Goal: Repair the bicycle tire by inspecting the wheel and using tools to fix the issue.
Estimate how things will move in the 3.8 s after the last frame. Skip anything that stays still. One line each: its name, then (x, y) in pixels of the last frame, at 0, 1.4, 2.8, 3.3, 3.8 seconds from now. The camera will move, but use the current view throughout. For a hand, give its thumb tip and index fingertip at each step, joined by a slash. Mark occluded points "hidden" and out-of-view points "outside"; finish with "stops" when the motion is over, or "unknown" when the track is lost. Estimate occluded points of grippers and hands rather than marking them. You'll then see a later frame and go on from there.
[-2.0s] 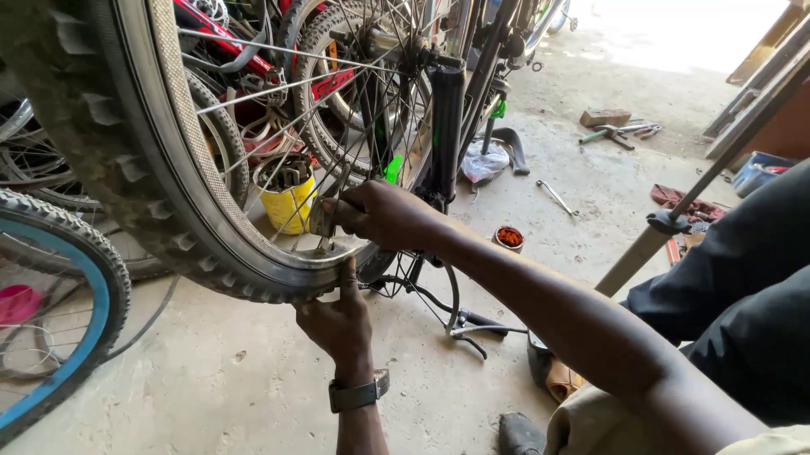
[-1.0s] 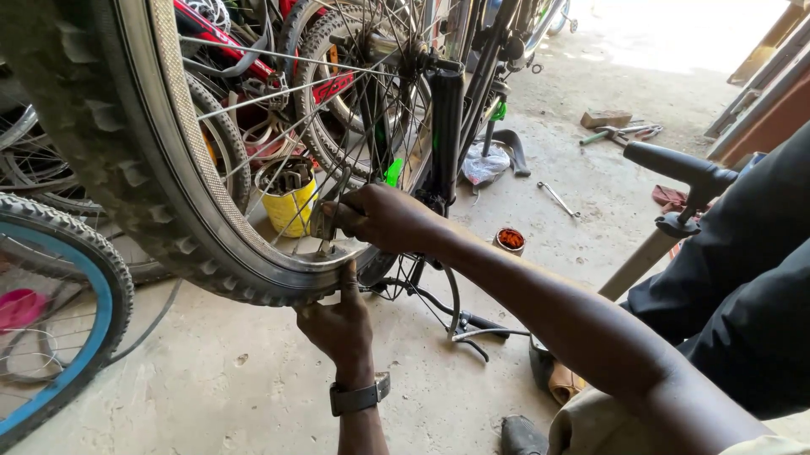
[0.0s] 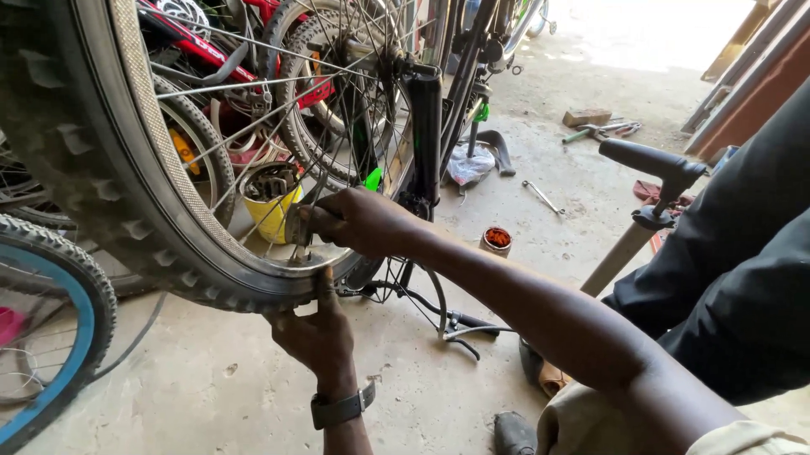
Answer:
bicycle front wheel with knobby black tire: (234, 133) (222, 161) (261, 182) (257, 184) (252, 187)
pump hose with valve nozzle: (300, 225) (305, 202) (347, 181) (398, 263) (447, 349)
left hand: (325, 270)/(274, 279) (318, 278)/(271, 287) (326, 269)/(300, 262) (364, 260)/(323, 255) (367, 255)/(313, 257)
right hand: (300, 213)/(335, 237) (313, 196)/(330, 217) (343, 177)/(345, 173) (400, 272)/(387, 270) (432, 341)/(425, 338)

